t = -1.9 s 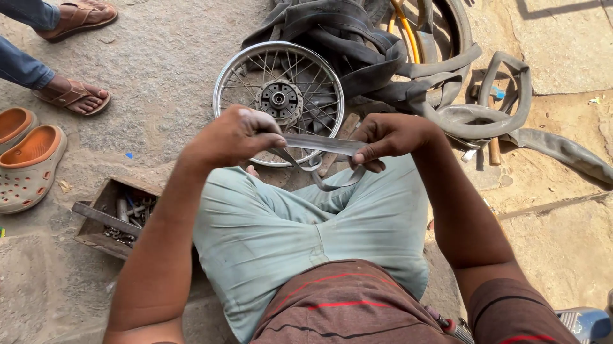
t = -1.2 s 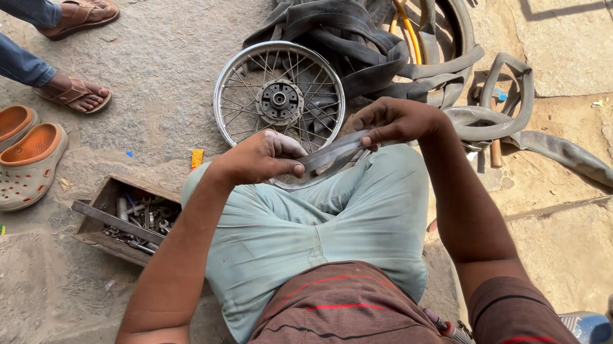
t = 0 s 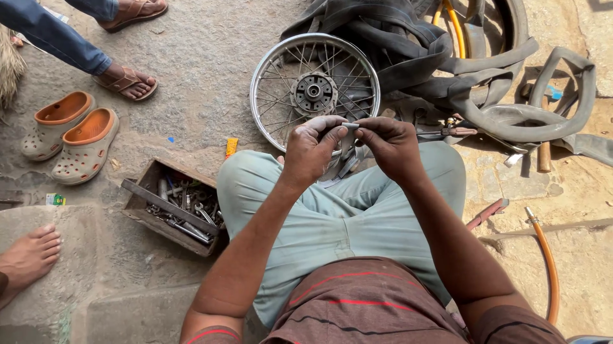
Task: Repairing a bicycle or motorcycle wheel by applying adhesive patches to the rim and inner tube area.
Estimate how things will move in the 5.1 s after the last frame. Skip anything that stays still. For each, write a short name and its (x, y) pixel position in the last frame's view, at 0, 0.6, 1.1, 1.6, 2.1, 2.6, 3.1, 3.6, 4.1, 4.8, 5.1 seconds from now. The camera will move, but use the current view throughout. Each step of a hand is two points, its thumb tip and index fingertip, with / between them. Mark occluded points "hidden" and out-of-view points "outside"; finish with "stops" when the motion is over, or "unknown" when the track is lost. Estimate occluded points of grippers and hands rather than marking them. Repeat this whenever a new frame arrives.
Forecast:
grey rubber rim strip: (350, 127) (355, 166) (350, 186) (345, 177) (344, 156) (332, 154) (329, 155) (319, 153) (330, 158) (321, 144) (304, 149)
large metal scissors: (426, 134) (426, 134) (426, 134) (426, 134) (426, 134) (425, 133) (423, 133) (458, 130) (347, 179) (337, 159) (347, 124)
left hand: (345, 129)/(347, 123) (346, 164)/(352, 157) (346, 188)/(351, 180) (343, 175)/(347, 170) (335, 143)/(336, 136) (320, 135)/(322, 129) (318, 129)/(317, 124) (316, 128)/(315, 124) (325, 143)/(330, 138) (317, 123)/(318, 117) (309, 120)/(308, 115)
right hand: (359, 133)/(355, 126) (363, 163)/(352, 161) (355, 184)/(351, 181) (352, 170)/(356, 167) (413, 140)/(430, 133) (423, 162)/(427, 148) (427, 146)/(443, 130) (469, 137)/(480, 131) (342, 165)/(332, 179) (335, 178)/(340, 173) (343, 165)/(353, 165)

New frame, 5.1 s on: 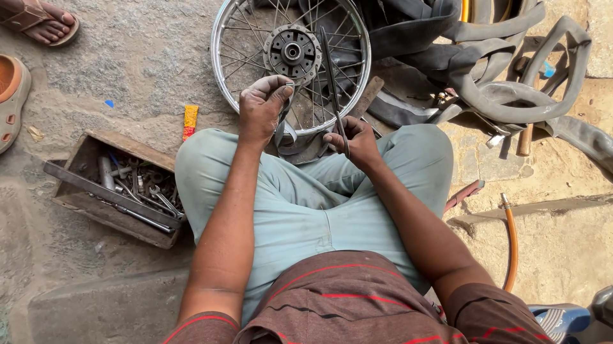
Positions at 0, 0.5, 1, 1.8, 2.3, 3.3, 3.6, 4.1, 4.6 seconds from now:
grey rubber rim strip: (284, 119) (289, 127) (288, 129) (292, 130) (292, 131) (301, 115) (312, 118) (317, 120) (322, 131)
large metal scissors: (334, 96) (316, 111) (317, 110) (327, 114) (328, 113) (390, 94) (381, 128) stops
left hand: (290, 86)/(289, 80) (299, 95)/(301, 90) (302, 102)/(305, 98) (303, 107)/(306, 101) (305, 106)/(307, 101) (298, 91)/(304, 82) (313, 99)/(315, 84) (321, 125)/(321, 89) (298, 133)/(296, 138)
right hand: (326, 137)/(336, 137) (309, 154)/(327, 128) (311, 156)/(331, 131) (316, 158)/(337, 134) (316, 159)/(338, 138) (350, 118)/(366, 109) (318, 116)/(319, 109) (319, 125)/(319, 117) (346, 132)/(346, 134)

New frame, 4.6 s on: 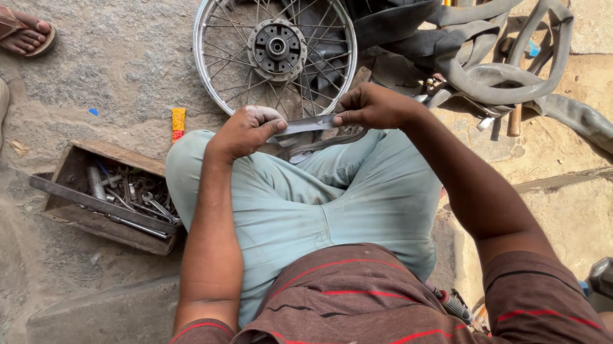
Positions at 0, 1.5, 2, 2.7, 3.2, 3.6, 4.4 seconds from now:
grey rubber rim strip: (310, 124) (355, 99) (358, 91) (361, 100) (345, 77) (307, 49) (330, 43)
spoked metal wheel: (276, 49) (276, 49) (293, 29) (294, 42) (279, 41) (255, 65) (305, 39)
left hand: (287, 128)/(284, 134) (227, 94)/(223, 97) (232, 62)/(227, 58) (249, 46)/(229, 14) (276, 56)/outside (238, 93)/(237, 76) (285, 56)/(285, 46)
right hand: (334, 124)/(335, 126) (405, 80)/(402, 80) (386, 78)/(385, 77) (397, 74)/(396, 72) (364, 48)/(352, 35) outside outside

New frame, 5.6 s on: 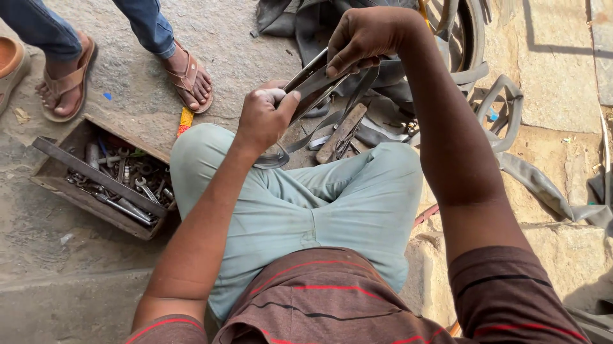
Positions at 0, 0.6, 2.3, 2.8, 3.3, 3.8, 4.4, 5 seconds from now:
grey rubber rim strip: (314, 84) (325, 84) (305, 76) (303, 78) (307, 76) (331, 57) (333, 58) (333, 66)
spoked metal wheel: (312, 86) (327, 84) (308, 86) (306, 86) (309, 82) (323, 78) (328, 73) (332, 78)
left hand: (299, 97)/(290, 114) (288, 124)/(281, 135) (260, 115)/(257, 133) (264, 121)/(260, 126) (248, 126)/(239, 129) (315, 69)/(307, 53) (320, 74)/(315, 55) (312, 79)/(303, 92)
right hand: (333, 75)/(338, 72) (373, 36)/(377, 37) unknown

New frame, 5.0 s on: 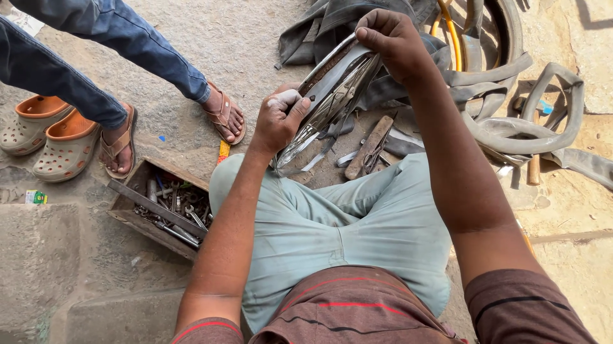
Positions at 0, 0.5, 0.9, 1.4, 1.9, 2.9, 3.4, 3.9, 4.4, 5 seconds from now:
grey rubber rim strip: (328, 84) (331, 78) (329, 83) (328, 81) (328, 82) (329, 83) (329, 83) (330, 84) (327, 91) (316, 92)
left hand: (307, 98)/(302, 111) (308, 100)/(302, 113) (307, 102)/(305, 110) (305, 102)/(304, 112) (306, 103)/(304, 113) (309, 103)/(307, 113) (310, 103)/(305, 116) (311, 105)/(306, 116) (303, 124)/(298, 130) (262, 132)/(264, 148)
right hand: (362, 30)/(360, 31) (361, 26)/(361, 27) (354, 43)/(362, 32) (352, 40)/(363, 36) (351, 42)/(362, 38) (353, 47)/(363, 42) (354, 48)/(363, 44) (354, 50)/(364, 44) (356, 43)/(367, 37) (362, 34)/(370, 28)

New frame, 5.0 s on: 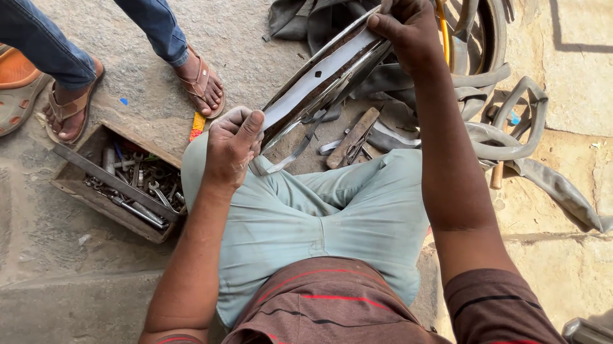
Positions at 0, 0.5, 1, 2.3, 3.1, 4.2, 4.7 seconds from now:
grey rubber rim strip: (318, 75) (319, 82) (340, 94) (326, 83) (345, 96) (333, 87) (319, 85)
left hand: (256, 112)/(256, 130) (280, 131)/(272, 142) (302, 150)/(297, 122) (297, 109)/(285, 124) (319, 131)/(314, 138) (306, 128)/(295, 139) (281, 111)/(271, 131)
right hand: (373, 17)/(382, 12) (373, 20)/(379, 11) (382, 22)/(385, 13) (376, 21)/(383, 17) (391, 21)/(391, 14) (380, 15)/(381, 17) (375, 20)/(379, 21)

